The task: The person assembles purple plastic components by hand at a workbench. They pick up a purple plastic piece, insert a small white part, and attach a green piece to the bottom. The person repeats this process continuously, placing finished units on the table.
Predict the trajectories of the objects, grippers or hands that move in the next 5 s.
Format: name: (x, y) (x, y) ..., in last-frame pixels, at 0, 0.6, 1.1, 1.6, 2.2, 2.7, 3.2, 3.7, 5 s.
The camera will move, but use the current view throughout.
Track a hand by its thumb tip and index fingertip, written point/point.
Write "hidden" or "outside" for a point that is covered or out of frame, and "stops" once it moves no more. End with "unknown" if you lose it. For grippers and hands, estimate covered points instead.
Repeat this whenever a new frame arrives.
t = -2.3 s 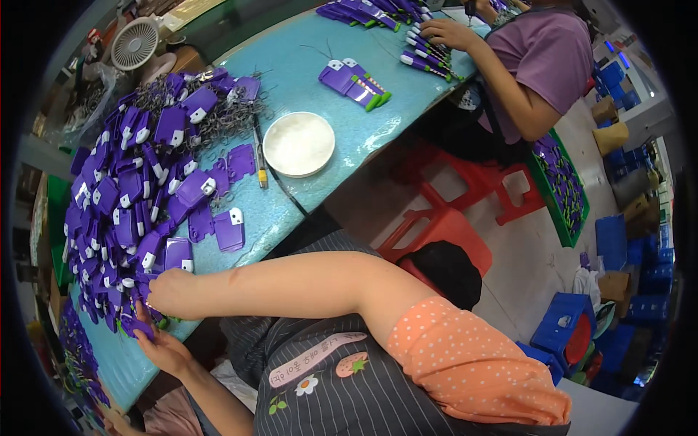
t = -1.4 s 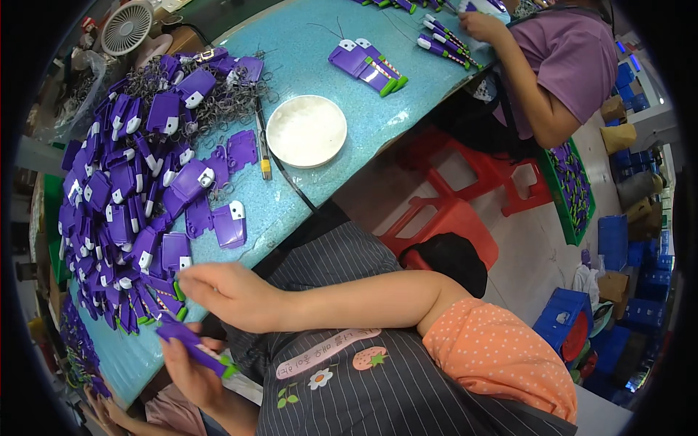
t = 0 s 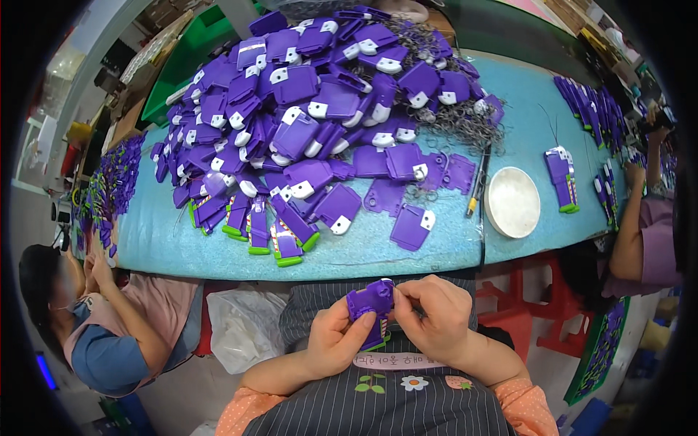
purple inner shell half: (370, 300) (359, 303) (384, 324) (358, 280) (319, 255) (316, 230) (361, 193) (381, 275) (370, 300)
purple striped leg with green foot: (375, 332) (365, 329) hidden hidden (341, 291) (339, 265) (366, 237) (383, 313) (375, 337)
small metal spring: hidden hidden hidden hidden hidden hidden (403, 199) (510, 221) (386, 307)
left hand: (369, 318)/(382, 294) (369, 320)/(376, 293) (379, 336)/(397, 310) (370, 300)/(369, 271) (332, 283)/(336, 254) (331, 253)/(331, 217) (368, 217)/(375, 194) (376, 297)/(387, 272) (373, 329)/(393, 302)
right hand: (399, 294)/(406, 293) (389, 295)/(392, 291) (418, 208)/(423, 209) (387, 285)/(375, 266) (426, 199)/(438, 186) (402, 198)/(401, 188) (417, 211)/(421, 199) (526, 226)/(532, 227) (418, 259)/(430, 232)

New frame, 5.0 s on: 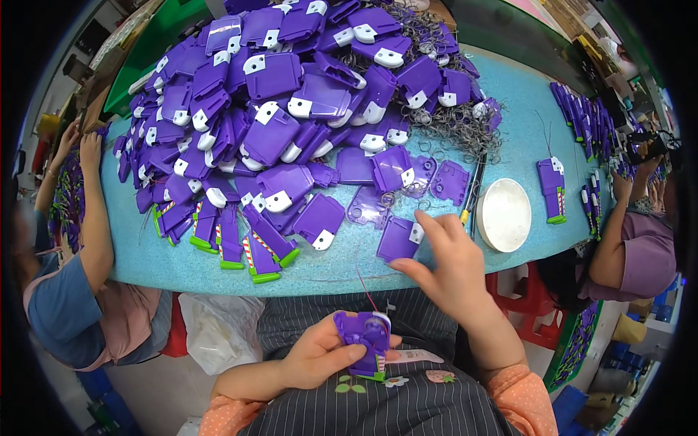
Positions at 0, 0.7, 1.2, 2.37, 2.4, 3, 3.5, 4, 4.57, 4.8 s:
purple inner shell half: (362, 329) (371, 331) (383, 339) (363, 313) (363, 314) (548, 176) (538, 174) stops
purple striped leg with green foot: (369, 364) (378, 369) (377, 366) (389, 319) (390, 320) (553, 205) (546, 206) stops
purple cover with white corner: (399, 240) (381, 332) (385, 333) (363, 307) (364, 307) (548, 173) (538, 173) stops
purple cover with white corner: (318, 220) (318, 220) (318, 220) (318, 220) (318, 220) (327, 205) (364, 325) (355, 290) (365, 240) (365, 240)
purple inner shell half: hidden hidden hidden hidden hidden (326, 209) (361, 321) (338, 283) (266, 267) (306, 263)
purple striped leg with green foot: (272, 237) (272, 237) (272, 237) (272, 237) (272, 237) (272, 237) (272, 237) (272, 237) (336, 252) (334, 303)
left hand: (363, 349)/(381, 320) (383, 357)/(391, 325) (379, 351)/(384, 331) (367, 319)/(362, 308) (369, 320)/(364, 308) (316, 245)/(329, 218) (370, 313)/(371, 254) (325, 302)/(326, 272) (254, 268)/(269, 249) (290, 276)/(310, 251)
right hand: (406, 273)/(419, 245) (391, 330)/(381, 310) (397, 331)/(399, 317) (382, 328)/(382, 316) (382, 328)/(382, 316) (555, 189)/(561, 181) (380, 341)/(373, 285) (364, 306)/(368, 251) (359, 293)/(347, 265) (365, 336)/(354, 310)

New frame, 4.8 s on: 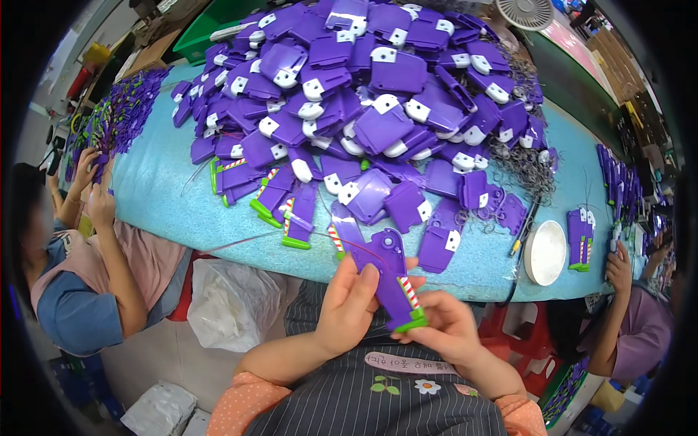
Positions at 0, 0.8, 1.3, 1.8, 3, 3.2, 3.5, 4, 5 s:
purple inner shell half: (381, 257) (405, 294) (420, 308) (424, 299) (403, 297) (415, 288) (397, 293) (436, 308) (396, 326)
purple striped leg with green foot: (401, 301) (410, 329) (417, 335) (424, 342) (413, 333) (422, 326) (404, 333) (433, 346) (401, 364)
small metal spring: hidden hidden hidden hidden hidden hidden (557, 263) (526, 305) (409, 320)
left hand: (365, 267)/(385, 246) (402, 309)/(416, 287) (415, 323)/(423, 302) (426, 318)/(433, 297) (405, 314)/(413, 289) (412, 304)/(422, 281) (394, 309)/(405, 284) (429, 327)/(443, 298) (395, 348)/(409, 319)
right hand: (415, 338)/(411, 311) (444, 303)/(451, 284) (442, 306)/(451, 292) (474, 271)/(486, 248) (511, 235)/(516, 229) (510, 255)/(512, 248) (561, 273)/(562, 273) (533, 310)/(532, 308) (440, 267)/(450, 239)

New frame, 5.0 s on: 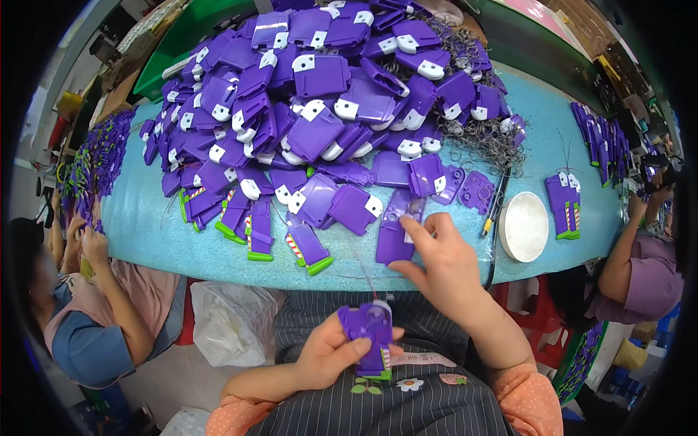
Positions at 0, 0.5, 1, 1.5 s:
purple cover with white corner: (395, 242) (395, 242) (415, 335) (394, 323)
purple inner shell half: (365, 324) (380, 322) (386, 326) (387, 327)
small metal spring: (377, 316) (392, 310) (399, 312) hidden
left hand: (366, 345)/(378, 315) (380, 347)/(390, 313) (385, 353)/(395, 316) (394, 349)/(401, 319)
right hand: (408, 258)/(412, 228) (402, 260)/(418, 205) (425, 337)/(426, 319) (405, 327)/(408, 296)

